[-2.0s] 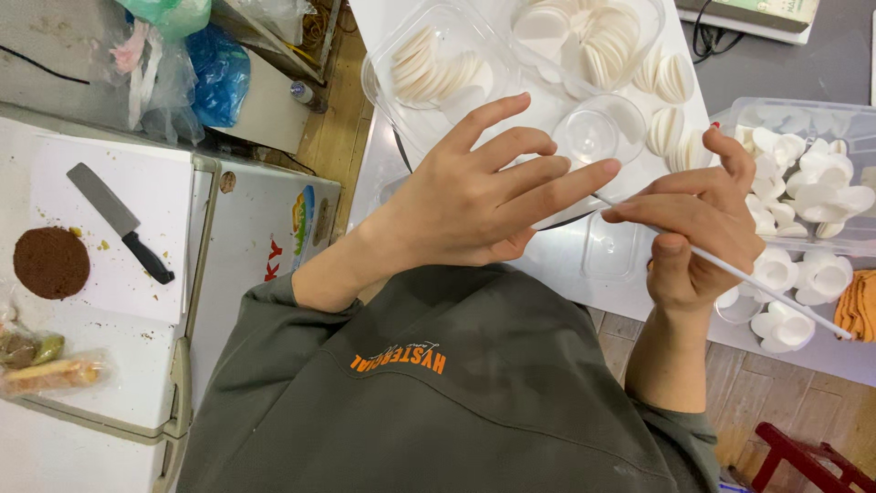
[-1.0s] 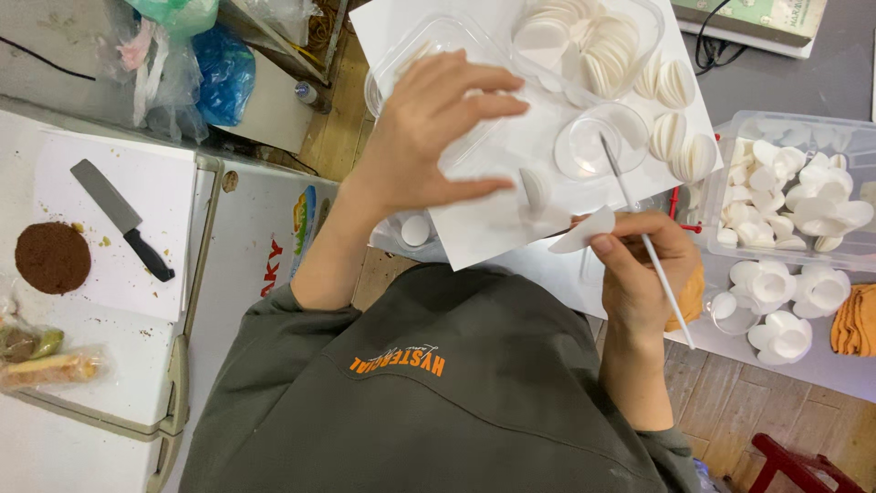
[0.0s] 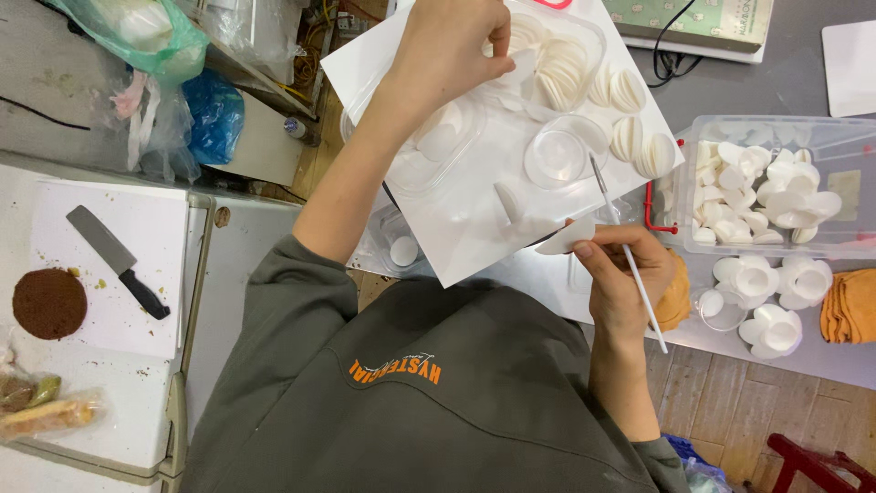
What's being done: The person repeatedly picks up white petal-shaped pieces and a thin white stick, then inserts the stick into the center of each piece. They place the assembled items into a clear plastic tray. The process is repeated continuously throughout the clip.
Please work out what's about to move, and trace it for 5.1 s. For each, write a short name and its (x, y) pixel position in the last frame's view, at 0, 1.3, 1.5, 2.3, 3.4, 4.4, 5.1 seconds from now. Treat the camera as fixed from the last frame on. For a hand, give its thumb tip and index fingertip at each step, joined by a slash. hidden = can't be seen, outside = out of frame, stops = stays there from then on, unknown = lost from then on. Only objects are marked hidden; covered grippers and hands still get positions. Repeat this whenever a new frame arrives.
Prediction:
thin white brush: (628, 253) (660, 240) (656, 241) (576, 269) (621, 311) (615, 305) (692, 327)
white petal piece: (565, 237) (592, 203) (595, 204) hidden (562, 258) (585, 296) (585, 233)
white petal piece: (515, 68) (582, 199) (587, 201) hidden (558, 258) (582, 296) (582, 232)
left hand: (508, 65)/(491, 52) (563, 211)/(553, 208) (566, 229)/(561, 215) (520, 273)/(513, 249) (548, 291)/(545, 227) (565, 328)/(592, 271) (621, 173)/(642, 168)
right hand: (580, 241)/(593, 235) (592, 210)/(618, 214) (588, 214)/(614, 224) (529, 263)/(543, 257) (589, 294)/(596, 262) (591, 322)/(586, 259) (702, 322)/(673, 279)

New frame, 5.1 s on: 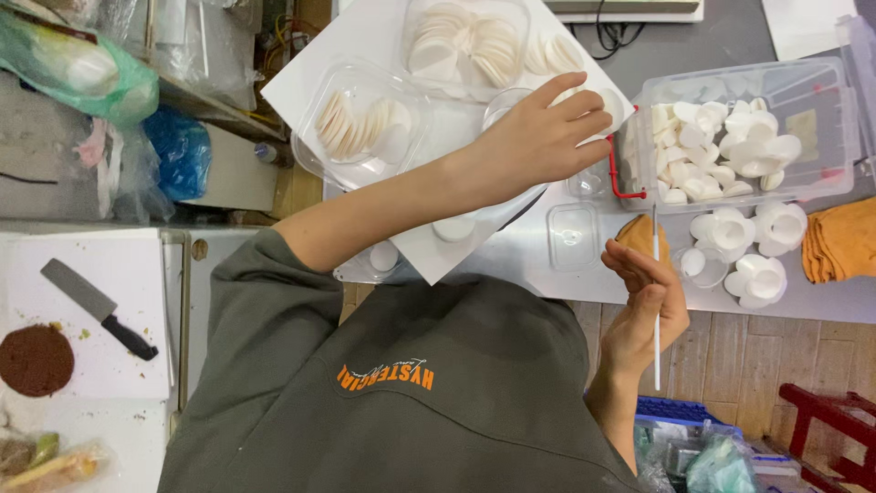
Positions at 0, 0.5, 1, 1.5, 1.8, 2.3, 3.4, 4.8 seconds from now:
thin white brush: (657, 294) (591, 272) (536, 277) (532, 275) (532, 277) (532, 276) (528, 281) (578, 271)
white petal piece: (522, 218) (516, 175) stops
white petal piece: (521, 217) (515, 173) stops
clear plastic tub of petals: (361, 123) (361, 123) (361, 123) (361, 123) (361, 123) (352, 125) (336, 104) (351, 70)
left hand: (565, 153)/(584, 145) (375, 165)/(362, 145) (386, 168)/(375, 132) (369, 148)/(371, 138) (368, 148)/(366, 149) (364, 147)/(342, 140) (341, 153)/(333, 144) (465, 66)/(456, 47)
right hand: (662, 288)/(634, 249) (576, 276)/(568, 232) (503, 266)/(495, 244) (495, 263)/(487, 248) (495, 263)/(487, 248) (495, 264)/(488, 251) (494, 267)/(486, 256) (530, 260)/(536, 251)

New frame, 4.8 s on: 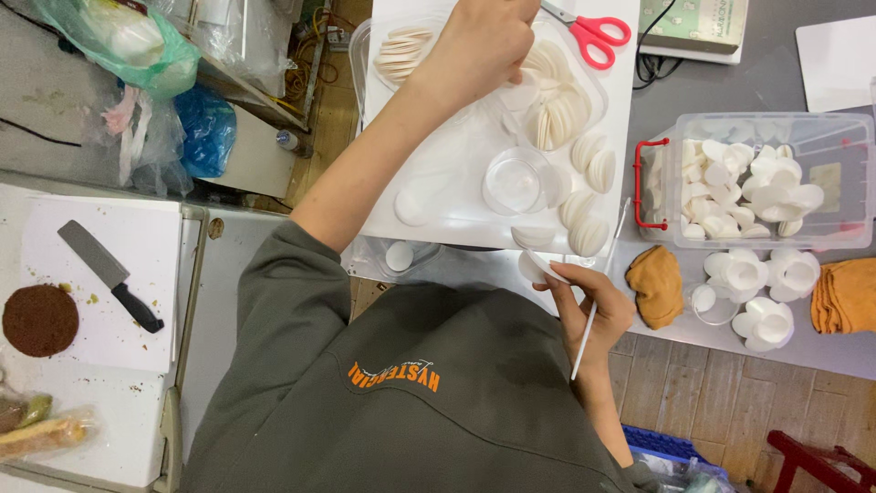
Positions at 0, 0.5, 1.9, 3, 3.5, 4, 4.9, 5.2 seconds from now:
thin white brush: (600, 290) (601, 280) (635, 279) (649, 249) (640, 256) (630, 248) (663, 274) (655, 270)
white petal piece: (539, 267) (543, 262) (576, 256) (590, 226) (578, 223) (584, 244) (579, 275) (576, 275)
white petal piece: hidden (518, 95) (532, 107) (580, 226) (573, 219) (581, 242) (576, 275) (573, 275)
left hand: (511, 74)/(506, 54) (514, 70)/(508, 66) (531, 85)/(547, 73) (584, 215)/(594, 186) (576, 222)/(599, 178) (558, 228)/(587, 219) (560, 299)/(581, 264) (555, 297)/(569, 256)
right hand: (553, 273)/(560, 265) (555, 268)/(562, 260) (588, 258)/(598, 252) (597, 226)/(604, 216) (600, 245)/(601, 222) (623, 256)/(599, 241) (604, 263)/(617, 251) (600, 261)/(612, 244)

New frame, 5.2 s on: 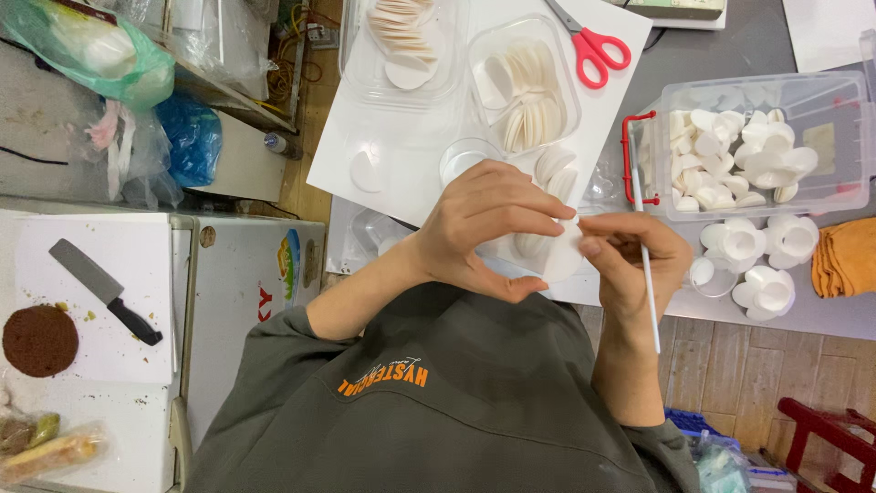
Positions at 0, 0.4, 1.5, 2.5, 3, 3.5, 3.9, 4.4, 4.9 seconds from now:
thin white brush: (643, 241) (619, 266) (573, 237) (539, 280) (346, 168) (502, 210) (544, 247) (565, 248) (559, 246)
white petal piece: (563, 252) (540, 239) (426, 226) (441, 216) (228, 190) (369, 209) (466, 230) (488, 230) (497, 227)
white petal piece: (560, 252) (539, 238) (426, 228) (442, 219) (231, 192) (370, 211) (466, 233) (489, 232) (497, 230)
white petal piece: (367, 170) (367, 170) (367, 170) (367, 170) (398, 189) (440, 215) (464, 251) (488, 247) (492, 244)
left hand: (542, 275)/(551, 231) (513, 263)/(523, 208) (399, 230)/(426, 212) (403, 223)/(435, 199) (200, 224)/(224, 177) (336, 220)/(370, 183) (440, 251)/(465, 218) (464, 248)/(482, 215) (471, 252)/(486, 219)
right hand: (587, 237)/(598, 219) (540, 263)/(562, 251) (589, 236)/(564, 220) (496, 280)/(513, 236) (347, 211)/(325, 168) (451, 227)/(447, 225) (488, 251)/(483, 257) (511, 244)/(505, 253) (515, 239)/(507, 251)

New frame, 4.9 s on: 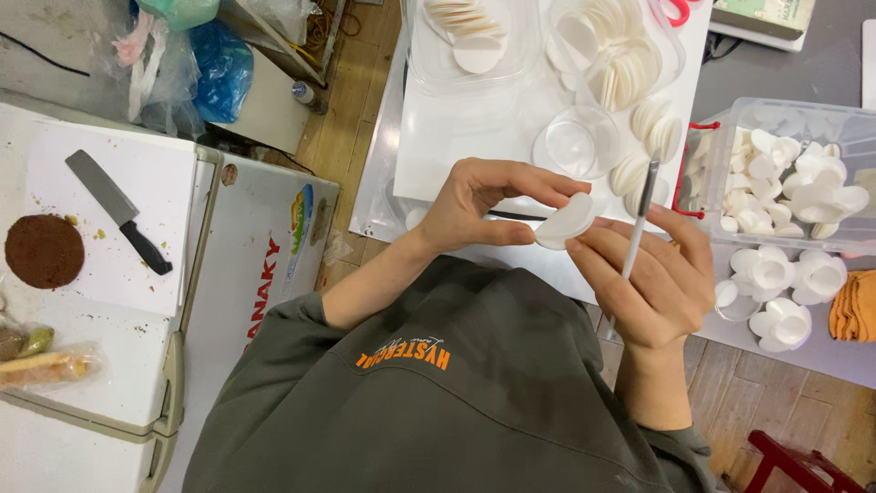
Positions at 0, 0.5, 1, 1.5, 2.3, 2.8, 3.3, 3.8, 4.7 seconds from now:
thin white brush: (632, 249) (648, 232) (647, 207) (692, 174) (666, 272) (627, 311) (653, 238) (670, 257) (656, 259)
white petal piece: (565, 218) (562, 216) (563, 213) (524, 197) (532, 209) (527, 204) (583, 240) (601, 251) (589, 251)
white petal piece: (558, 234) (558, 227) (563, 214) (524, 198) (532, 210) (527, 206) (583, 241) (602, 253) (589, 253)
left hand: (530, 239)/(554, 207) (552, 218)/(560, 207) (568, 219)/(562, 204) (508, 192)/(512, 175) (517, 191)/(526, 183) (514, 187)/(523, 179) (564, 201)/(571, 182) (563, 51)/(569, 24) (571, 39)/(576, 23)
right hand: (584, 233)/(574, 244) (591, 218)/(586, 227) (578, 212)/(596, 198) (657, 174)/(655, 132) (639, 257)/(657, 253) (600, 305)/(608, 287) (588, 240)/(601, 227) (611, 247)/(624, 239) (596, 251)/(613, 238)

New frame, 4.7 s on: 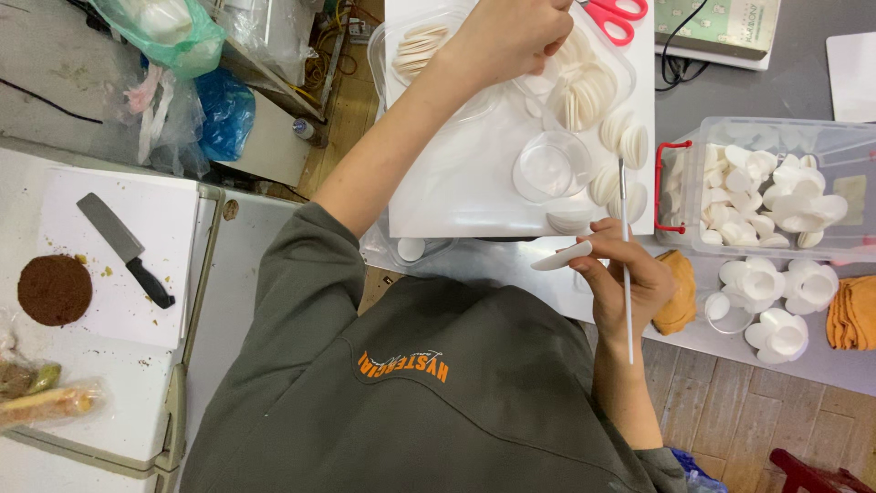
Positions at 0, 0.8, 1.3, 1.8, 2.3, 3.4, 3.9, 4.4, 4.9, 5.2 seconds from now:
thin white brush: (626, 260) (617, 263) (610, 276) (611, 274) (614, 272) (678, 242) (672, 245) (674, 260) (635, 244) (636, 245)
white petal piece: (563, 256) (557, 262) (561, 278) (563, 275) (568, 272) (597, 214) (595, 205) (578, 240) (574, 227) (581, 240)
white petal piece: (563, 257) (557, 264) (561, 279) (563, 276) (568, 274) hidden hidden hidden hidden hidden
white petal piece: hidden hidden (551, 75) (556, 65) (559, 70) (586, 206) (590, 203) (582, 231) (574, 219) (579, 237)
left hand: (536, 63)/(538, 49) (548, 67)/(541, 52) (549, 54)/(550, 43) (553, 45)/(554, 34) (556, 48)/(549, 42) (576, 211)/(564, 214) (582, 227)/(576, 218) (574, 236)/(588, 187) (575, 223)/(570, 202) (578, 257)/(571, 222)
right hand: (569, 256)/(584, 243) (564, 266)/(576, 251) (565, 280)/(574, 264) (569, 278)/(577, 263) (573, 273)/(580, 257) (609, 212)/(628, 215) (593, 216)/(614, 221) (581, 229)/(607, 235) (579, 228)/(599, 220) (591, 238)/(601, 231)

